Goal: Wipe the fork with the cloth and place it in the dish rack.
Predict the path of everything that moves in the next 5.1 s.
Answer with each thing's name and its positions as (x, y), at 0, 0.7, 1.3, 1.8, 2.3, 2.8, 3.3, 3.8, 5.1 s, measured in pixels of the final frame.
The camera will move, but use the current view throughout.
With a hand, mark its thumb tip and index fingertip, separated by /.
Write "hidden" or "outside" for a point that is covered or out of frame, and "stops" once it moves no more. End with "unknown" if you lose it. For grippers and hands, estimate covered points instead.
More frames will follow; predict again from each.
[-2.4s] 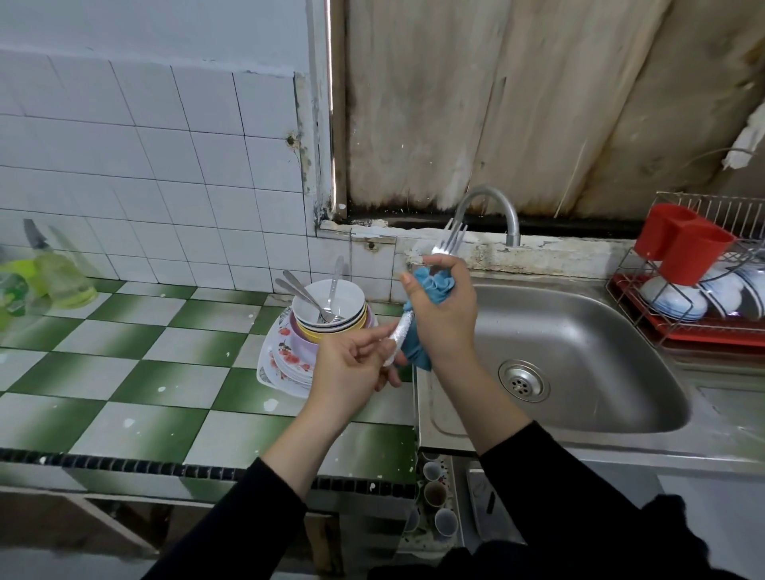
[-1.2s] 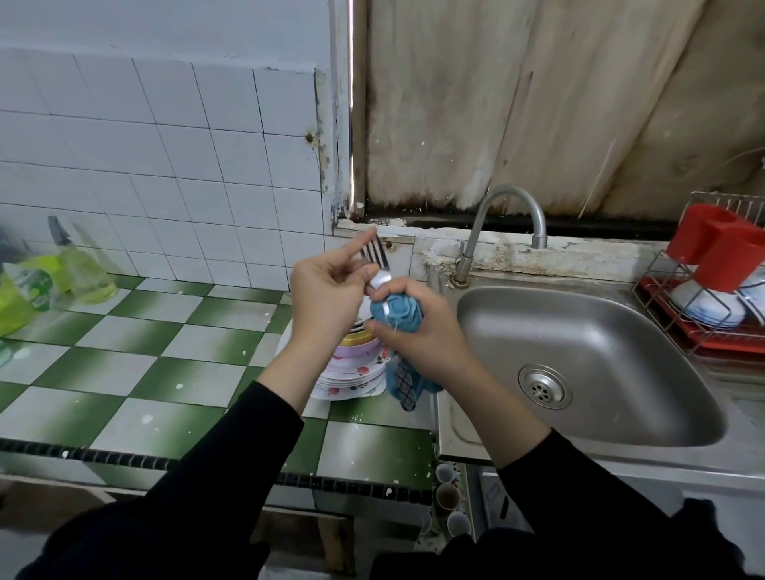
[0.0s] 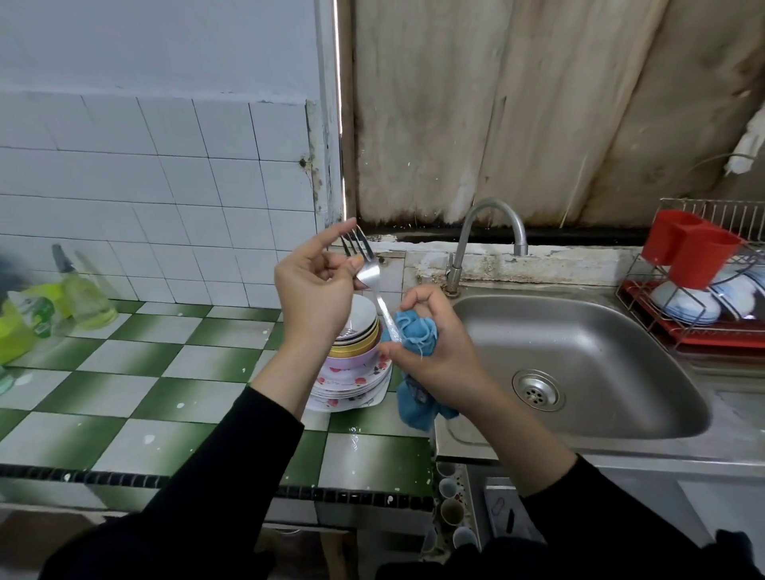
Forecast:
blue cloth: (416, 361) (428, 323) (480, 313) (629, 294) (761, 235) (763, 242) (763, 244) outside (430, 313)
metal fork: (379, 299) (421, 345) (465, 334) (556, 264) (666, 181) (681, 163) (667, 207) (658, 200) (658, 200)
left hand: (354, 259)/(352, 221) (409, 294)/(421, 260) (451, 275)/(466, 248) (567, 216)/(591, 187) (677, 142)/(700, 115) (693, 122)/(710, 99) (664, 180)/(696, 161) (652, 215)/(676, 186) (350, 313)/(357, 298)
right hand: (382, 349)/(401, 314) (434, 277)/(439, 258) (460, 280)/(491, 269) (610, 267)/(614, 256) (731, 226)/(742, 204) (741, 232)/outside (742, 233)/outside (748, 232)/outside (416, 312)/(419, 298)

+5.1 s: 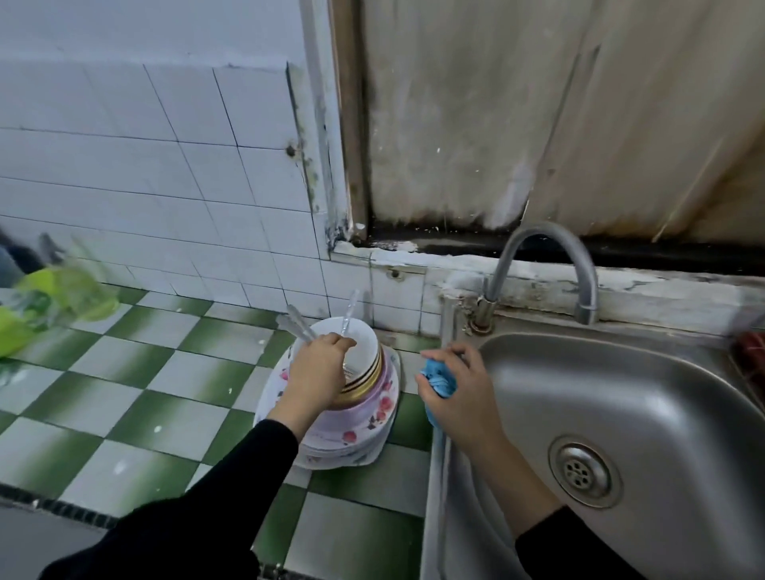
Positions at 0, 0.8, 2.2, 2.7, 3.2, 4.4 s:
blue cloth: (438, 381) (445, 378) (634, 392) (693, 384) (676, 402) (655, 448)
metal fork: (302, 324) (323, 357) (615, 400) (631, 425) (615, 434) (654, 412)
left hand: (338, 357)/(351, 334) (295, 341)/(308, 340) (585, 450)/(602, 420) (592, 460)/(621, 438) (573, 468)/(595, 443) (621, 375)/(675, 349)
right hand: (419, 377)/(425, 357) (423, 366)/(431, 345) (604, 364)/(638, 339) (668, 331)/(693, 327) (630, 365)/(664, 355) (610, 384)/(641, 383)

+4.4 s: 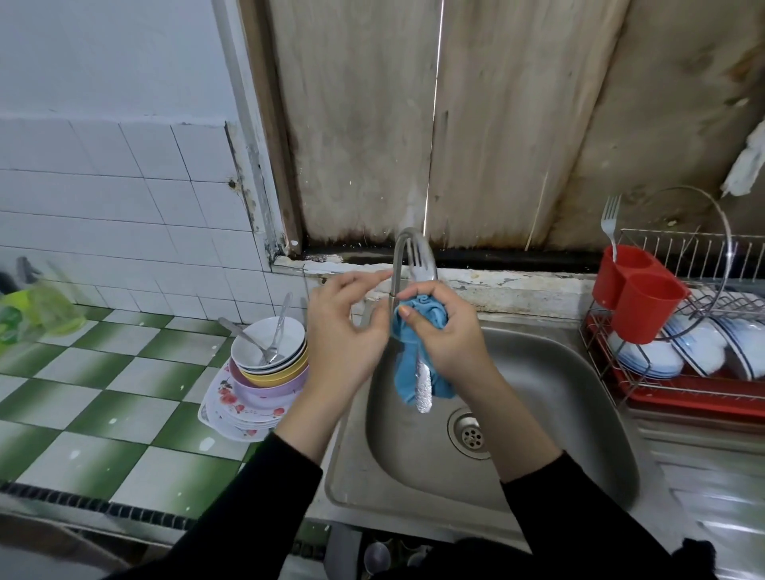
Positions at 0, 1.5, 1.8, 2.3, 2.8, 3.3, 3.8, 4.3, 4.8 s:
blue cloth: (418, 344) (426, 376) (416, 370) (438, 295) (456, 312) (521, 337) (650, 302) (703, 287) (706, 293)
metal fork: (422, 325) (379, 285) (378, 292) (420, 301) (428, 322) (437, 305) (526, 302) (622, 194) (614, 237)
left hand: (387, 296)/(399, 273) (373, 264)/(360, 240) (385, 289)/(359, 250) (409, 321)/(434, 304) (410, 345)/(443, 318) (437, 306)/(444, 320) (521, 271)/(528, 272) (611, 170)/(614, 169) (622, 223)/(619, 225)
right hand: (399, 311)/(400, 301) (405, 344)/(419, 347) (410, 376)/(403, 370) (428, 270)/(430, 232) (452, 256)/(445, 257) (504, 292)/(504, 267) (631, 298)/(654, 252) (683, 281)/(717, 248) (687, 284)/(714, 253)

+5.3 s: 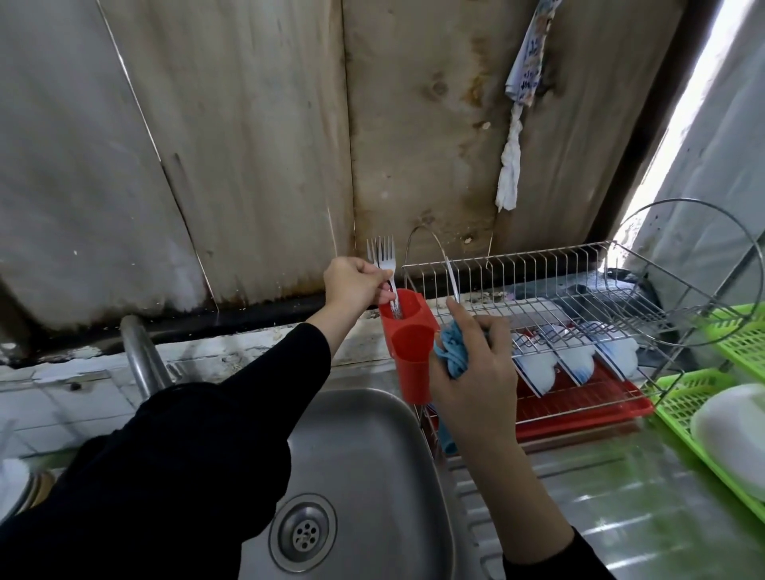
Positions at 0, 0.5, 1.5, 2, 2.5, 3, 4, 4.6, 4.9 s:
blue cloth: (451, 354) (419, 394) (56, 576) (33, 540) (70, 571) (81, 564) (130, 492) (183, 476) (110, 509)
metal fork: outside outside outside outside outside outside (115, 507) (126, 513) (90, 524)
left hand: (388, 275)/(383, 282) (339, 345)/(345, 322) outside outside outside outside (58, 552)/(85, 521) outside/(70, 553) (25, 562)/(55, 535)
right hand: (430, 353)/(451, 304) (396, 391)/(420, 336) (41, 571)/(45, 519) (23, 539)/(23, 490) (65, 545)/(62, 498) (76, 509)/(91, 478) (98, 482)/(89, 471) (159, 413)/(152, 419) (80, 480)/(72, 457)

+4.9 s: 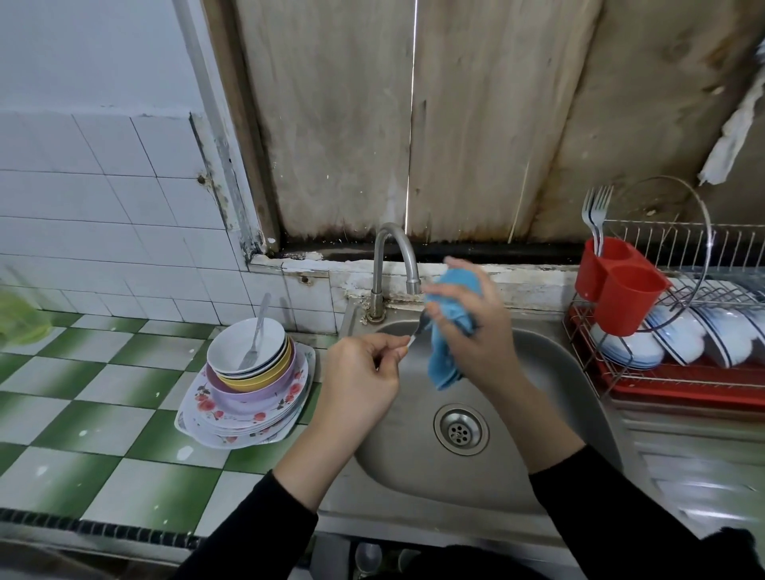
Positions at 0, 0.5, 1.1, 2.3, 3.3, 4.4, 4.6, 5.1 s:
blue cloth: (449, 325) (474, 313) (417, 350) (411, 385) (392, 388) (407, 307) (394, 310) (420, 314)
metal fork: (412, 340) (385, 332) (400, 331) (360, 301) (363, 296) (385, 287) (376, 293) (370, 287)
left hand: (392, 346)/(405, 336) (361, 349)/(376, 338) (366, 330)/(389, 306) (348, 256)/(357, 255) (361, 269)/(345, 239) (382, 295)/(389, 261) (378, 288)/(385, 258) (365, 284)/(370, 257)
right hand: (436, 302)/(425, 289) (467, 266)/(466, 254) (393, 311)/(390, 300) (374, 368)/(368, 358) (388, 400)/(362, 388) (396, 264)/(385, 251) (384, 278)/(374, 260) (409, 269)/(422, 234)

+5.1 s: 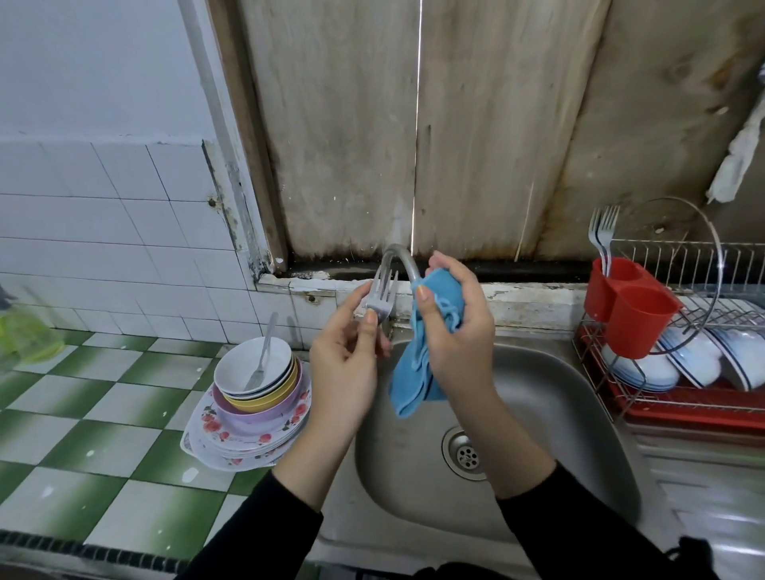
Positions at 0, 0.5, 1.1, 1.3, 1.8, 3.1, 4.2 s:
blue cloth: (426, 340) (394, 383) (404, 366) (407, 365) (409, 380) (476, 437) (697, 287)
metal fork: (375, 313) (386, 337) (384, 363) (384, 364) (384, 347) (422, 301) (579, 267)
left hand: (371, 309)/(376, 282) (375, 298)/(367, 263) (365, 294)/(349, 260) (369, 299)/(360, 261) (363, 283)/(349, 247) (407, 248)/(393, 222) (595, 214)/(611, 206)
right hand: (415, 294)/(427, 260) (380, 361)/(394, 296) (379, 326)/(421, 267) (382, 319)/(423, 259) (377, 344)/(429, 268) (434, 395)/(434, 389) (692, 290)/(715, 242)

